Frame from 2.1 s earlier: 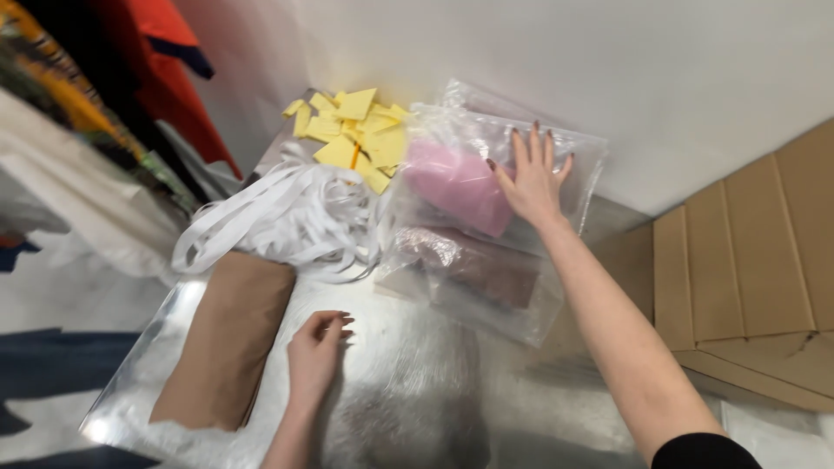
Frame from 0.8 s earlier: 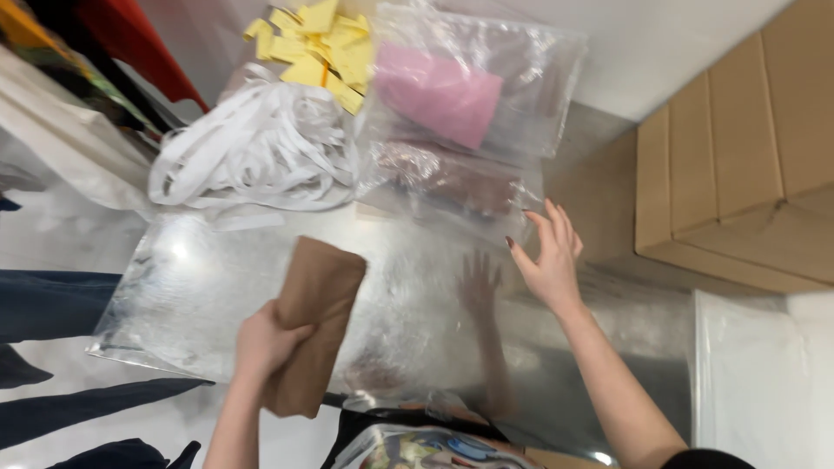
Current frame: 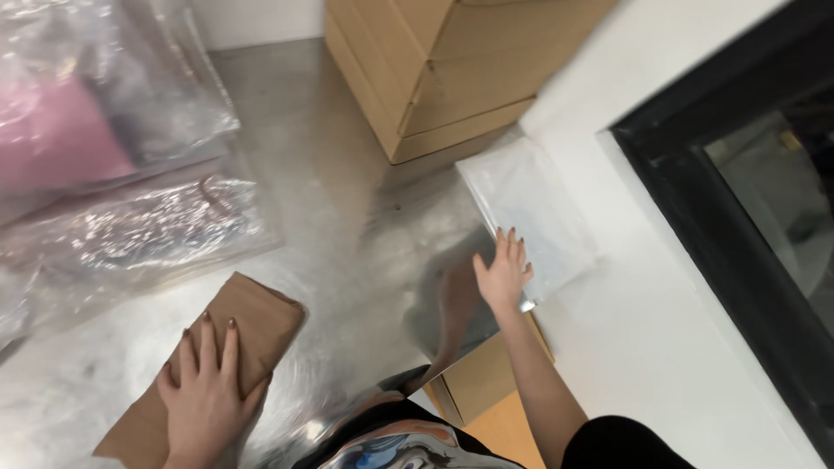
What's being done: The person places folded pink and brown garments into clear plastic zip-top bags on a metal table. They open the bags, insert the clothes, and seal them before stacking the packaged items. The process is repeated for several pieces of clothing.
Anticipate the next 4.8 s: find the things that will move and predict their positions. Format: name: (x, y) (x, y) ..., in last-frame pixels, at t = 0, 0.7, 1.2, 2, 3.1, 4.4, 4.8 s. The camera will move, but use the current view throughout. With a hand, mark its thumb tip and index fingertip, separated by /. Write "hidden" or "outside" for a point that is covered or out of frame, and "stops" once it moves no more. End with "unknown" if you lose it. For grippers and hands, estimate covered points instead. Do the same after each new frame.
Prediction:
folded brown garment: (208, 371) (294, 308) (279, 309) (276, 311) (272, 313) (269, 320) (266, 322)
clear plastic zip-top bag: (528, 218) (529, 212) (431, 242) (394, 266) (489, 180) (470, 223) (621, 179)
left hand: (266, 378)/(231, 324) (335, 317)/(309, 267) (319, 315)/(287, 271) (321, 316)/(289, 272) (315, 318)/(285, 276) (315, 327)/(285, 279) (317, 320)/(283, 276)
right hand: (476, 256)/(501, 231) (526, 252)/(520, 252) (419, 288)/(410, 285) (452, 277)/(461, 278) (535, 204)/(534, 224) (580, 200)/(569, 203) (796, 154)/(788, 162)

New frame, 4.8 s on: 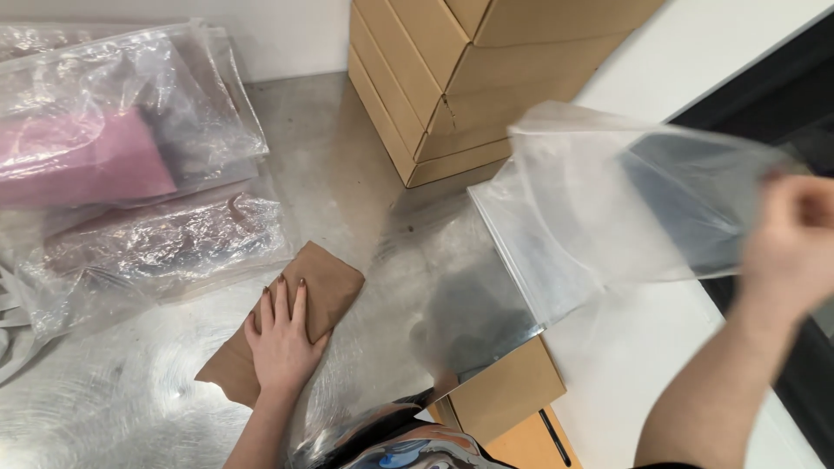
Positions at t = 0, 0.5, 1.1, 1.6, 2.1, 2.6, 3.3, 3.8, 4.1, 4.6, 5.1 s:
folded brown garment: (283, 326) (283, 325) (288, 327) (300, 335) (359, 329) (360, 324) (385, 289) (398, 268) (401, 264) (406, 258) (428, 267)
clear plastic zip-top bag: (625, 202) (462, 247) (438, 270) (440, 272) (439, 275) (437, 270) (432, 272) (441, 262) (446, 265) (451, 258) (454, 259)
left hand: (330, 328)/(301, 284) (329, 333)/(301, 287) (308, 332)/(256, 317) (317, 338)/(286, 323) (362, 329)/(347, 313) (369, 326)/(352, 310) (392, 285)/(373, 271) (403, 259)/(382, 258) (402, 250)/(383, 253) (401, 239)/(397, 248) (426, 261)/(395, 269)
right hand: (792, 180)/(785, 188) (450, 290)/(462, 294) (413, 304)/(425, 295) (410, 289)/(416, 295) (420, 294)/(418, 292) (426, 290)/(430, 298) (421, 305)/(429, 311) (431, 332)/(442, 343) (433, 334)/(442, 342) (433, 341)/(442, 335) (442, 347)/(448, 348)

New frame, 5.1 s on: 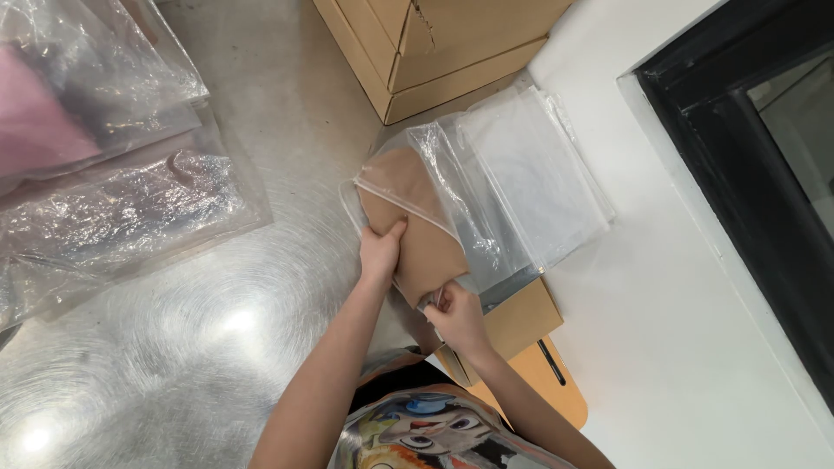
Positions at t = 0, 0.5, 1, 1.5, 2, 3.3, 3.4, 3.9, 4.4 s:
folded brown garment: (412, 225) (418, 230) (426, 234) (431, 223) (435, 206) (400, 227) (404, 225) (406, 237) (395, 254)
clear plastic zip-top bag: (443, 211) (448, 214) (448, 213) (452, 210) (447, 201) (416, 196) (421, 192) (415, 210) (404, 230)
left hand: (411, 217)/(378, 225) (421, 240)/(385, 231) (406, 293)/(447, 257) (430, 273)/(467, 242) (460, 245)/(474, 229) (394, 258)/(420, 230) (402, 262)/(426, 224) (334, 326)/(329, 321) (293, 282)/(283, 290)
right hand: (433, 307)/(439, 309) (456, 307)/(461, 314) (456, 309)/(462, 319) (479, 296)/(489, 312) (455, 289)/(476, 297) (334, 302)/(350, 316) (349, 295)/(356, 313) (428, 309)/(434, 282) (484, 319)/(482, 322)

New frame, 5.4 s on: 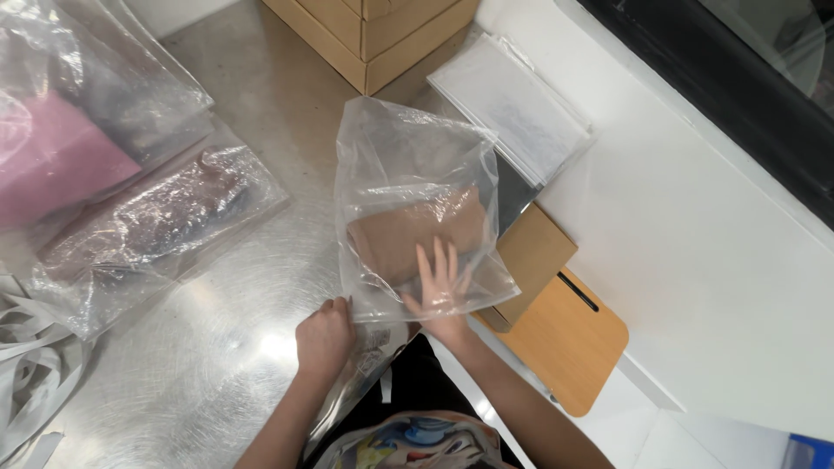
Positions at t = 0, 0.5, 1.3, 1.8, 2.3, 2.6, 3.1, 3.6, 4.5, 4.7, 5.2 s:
folded brown garment: (417, 234) (395, 183) (360, 114) (351, 122) (351, 122) (351, 122) (351, 122) (351, 122) (351, 122) (351, 122) (376, 98)
clear plastic zip-top bag: (417, 215) (398, 211) (393, 211) (383, 207) (381, 211) (383, 208) (394, 233) (392, 234) (395, 221) (394, 196) (376, 149)
left hand: (346, 307)/(341, 317) (369, 338)/(358, 331) (347, 348)/(352, 349) (363, 332)/(329, 347) (347, 319)/(337, 348) (348, 326)/(342, 341) (320, 350)/(313, 354) (368, 256)/(352, 226) (330, 283)/(336, 249) (328, 243)/(335, 241) (310, 165)/(287, 166)
right hand: (401, 291)/(419, 244) (369, 229)/(391, 182) (350, 174)/(362, 130) (370, 194)/(383, 155) (530, 262)/(521, 263) (497, 263)/(504, 263) (511, 304)/(516, 297) (401, 238)/(413, 206) (508, 226)/(501, 228) (515, 188)/(503, 190) (447, 123)/(463, 105)

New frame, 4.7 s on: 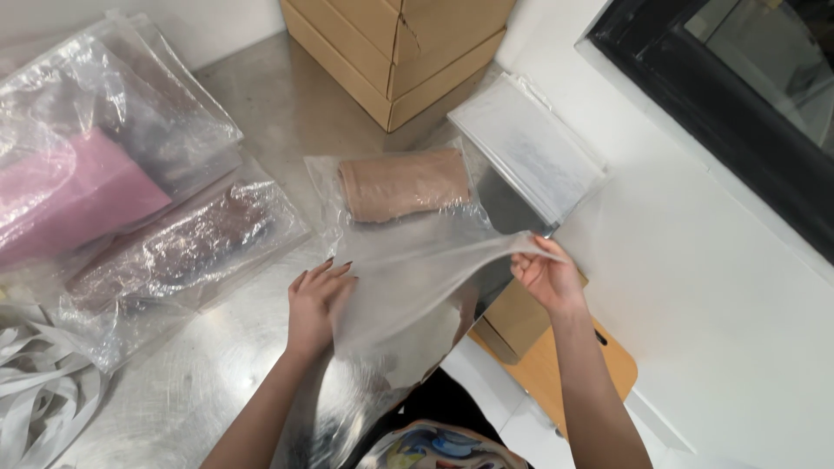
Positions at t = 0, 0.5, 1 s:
folded brown garment: (404, 185) (410, 154) (409, 163)
clear plastic zip-top bag: (417, 241) (399, 191) (402, 199)
left hand: (350, 287)/(356, 284) (334, 204)/(311, 205) (339, 213)/(328, 222)
right hand: (537, 237)/(526, 239) (470, 167)/(485, 150) (461, 177)/(461, 181)

